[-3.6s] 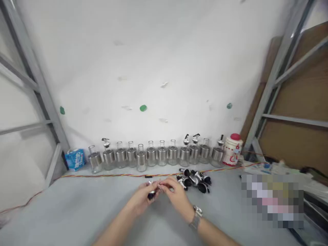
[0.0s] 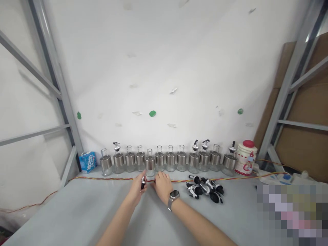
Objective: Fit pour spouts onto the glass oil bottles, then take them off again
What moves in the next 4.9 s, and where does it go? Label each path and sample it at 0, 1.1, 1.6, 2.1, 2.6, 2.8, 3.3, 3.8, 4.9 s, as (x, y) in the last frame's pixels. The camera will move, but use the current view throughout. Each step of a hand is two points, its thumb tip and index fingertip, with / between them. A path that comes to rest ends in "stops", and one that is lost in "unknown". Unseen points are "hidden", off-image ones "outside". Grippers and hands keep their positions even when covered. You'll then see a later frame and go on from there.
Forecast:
silver and black pour spout: (143, 182) (141, 177) (144, 179) (152, 181) (162, 188) (160, 187) (158, 189) (159, 184) (173, 196)
small black spout lever: (154, 181) hidden hidden (166, 197) (171, 189) (172, 188) (173, 187) (175, 191) (177, 195)
left hand: (147, 170)/(145, 179) (148, 174)/(143, 176) (148, 175)/(145, 177) (158, 177)/(152, 180) (167, 183)/(164, 190) (169, 185)/(166, 189) (164, 180)/(164, 185) (166, 181)/(164, 183) (174, 192)/(174, 201)
right hand: (153, 181)/(154, 180) (155, 177)/(155, 176) (160, 195)/(158, 197) (170, 203)/(167, 204) (176, 187)/(175, 187) (177, 185)/(176, 185) (177, 186)/(176, 184) (174, 185)/(179, 189) (180, 194)/(186, 188)

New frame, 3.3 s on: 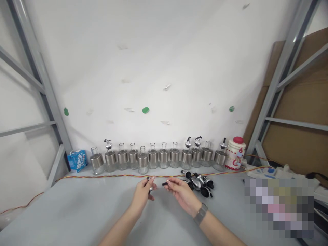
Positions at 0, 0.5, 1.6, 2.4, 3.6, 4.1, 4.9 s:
silver and black pour spout: (150, 187) (152, 182) (164, 193) (163, 198) (166, 201) (165, 200) (167, 195)
small black spout lever: (165, 184) (167, 188) (168, 192) stops
left hand: (156, 178)/(157, 183) (158, 179)/(157, 180) (165, 189)/(165, 198) (165, 188)/(167, 198) (168, 190)/(171, 199) (167, 189)/(170, 197) (166, 192)/(169, 200)
right hand: (169, 183)/(168, 181) (166, 182)/(171, 185) (171, 191)/(177, 185) (172, 189)/(178, 186) stops

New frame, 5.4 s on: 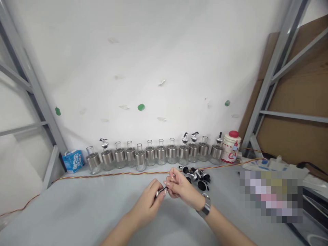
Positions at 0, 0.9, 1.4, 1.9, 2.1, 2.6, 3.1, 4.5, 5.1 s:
small black spout lever: (162, 189) (165, 189) (160, 187) (158, 182) (159, 185) (161, 187) (163, 190) (162, 186) (161, 191)
left hand: (164, 192)/(163, 197) (163, 185)/(167, 193) (161, 182)/(163, 194) (161, 181)/(159, 194) (162, 183)/(160, 196) (160, 179)/(162, 193) (166, 192)/(163, 194) (161, 183)/(162, 192) (159, 181)/(162, 194)
right hand: (167, 181)/(174, 179) (168, 183)/(171, 178) (167, 183)/(165, 179) (166, 174)/(165, 181) (163, 177)/(167, 186) (163, 180)/(166, 187) (167, 185)/(166, 192) (164, 182)/(167, 192) (164, 190)/(166, 197)

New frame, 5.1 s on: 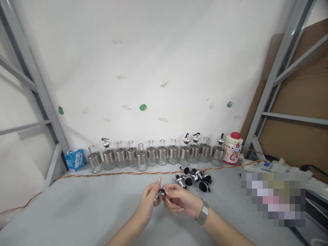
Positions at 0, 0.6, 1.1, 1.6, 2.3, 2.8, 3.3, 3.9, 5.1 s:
silver and black pour spout: (159, 195) (157, 195) (152, 187) (153, 180) (146, 177) (149, 178) (145, 168) (141, 169) (149, 167)
small black spout lever: (162, 191) (160, 190) (154, 180) (155, 178) (147, 174) (149, 175) hidden hidden hidden
glass oil bottle with steel sleeve: (205, 151) (205, 151) (205, 151) (205, 151) (205, 151) (206, 149) (206, 151) (177, 170) (167, 194)
left hand: (160, 181)/(163, 194) (162, 180)/(155, 197) (155, 174)/(154, 186) (154, 184)/(157, 178) (145, 181)/(147, 175) (149, 182)/(150, 175) (143, 166)/(149, 165) (139, 166)/(144, 170) (148, 169)/(153, 165)
right hand: (165, 190)/(167, 197) (166, 180)/(170, 195) (173, 168)/(173, 185) (171, 169)/(172, 173) (205, 150)/(213, 146) (201, 151)/(210, 146) (200, 153)/(209, 149) (178, 164)/(179, 161) (162, 202)/(162, 184)

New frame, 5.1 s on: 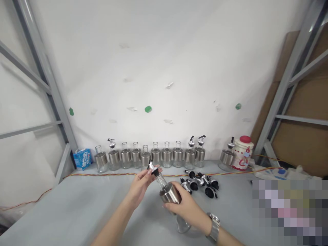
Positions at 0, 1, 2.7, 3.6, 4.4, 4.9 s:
silver and black pour spout: (153, 169) (153, 172) (153, 175) (142, 172) (152, 182) (174, 191)
glass oil bottle with steel sleeve: (172, 198) (170, 195) (166, 196) (171, 201) (162, 172) (162, 172)
left hand: (153, 171)/(158, 167) (152, 173)/(157, 168) (153, 172)/(158, 172) (143, 166)/(144, 166) (150, 177)/(150, 177) (172, 198)/(173, 198)
right hand: (166, 205)/(166, 187) (167, 205)/(167, 187) (164, 208)/(164, 193) (171, 212)/(167, 196) (173, 183)/(170, 191) (175, 178)/(178, 191)

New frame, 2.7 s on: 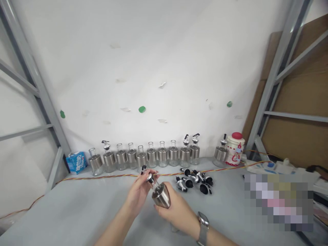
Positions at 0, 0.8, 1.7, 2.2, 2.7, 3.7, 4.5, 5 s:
silver and black pour spout: (148, 176) (137, 173) (147, 183) (169, 190) (170, 194) stops
glass oil bottle with steel sleeve: (161, 196) (166, 201) (157, 172) stops
left hand: (148, 173)/(153, 172) (138, 167)/(140, 167) (145, 178)/(145, 178) (167, 198)/(168, 197) (168, 193)/(168, 204) (162, 198)/(166, 201) (164, 187)/(165, 200) (161, 196)/(166, 196)
right hand: (160, 208)/(160, 193) (166, 211)/(163, 195) (168, 183)/(166, 190) (170, 178)/(173, 190) (169, 181)/(173, 193) (167, 182)/(171, 194) (172, 185)/(171, 196) (169, 181)/(174, 197)

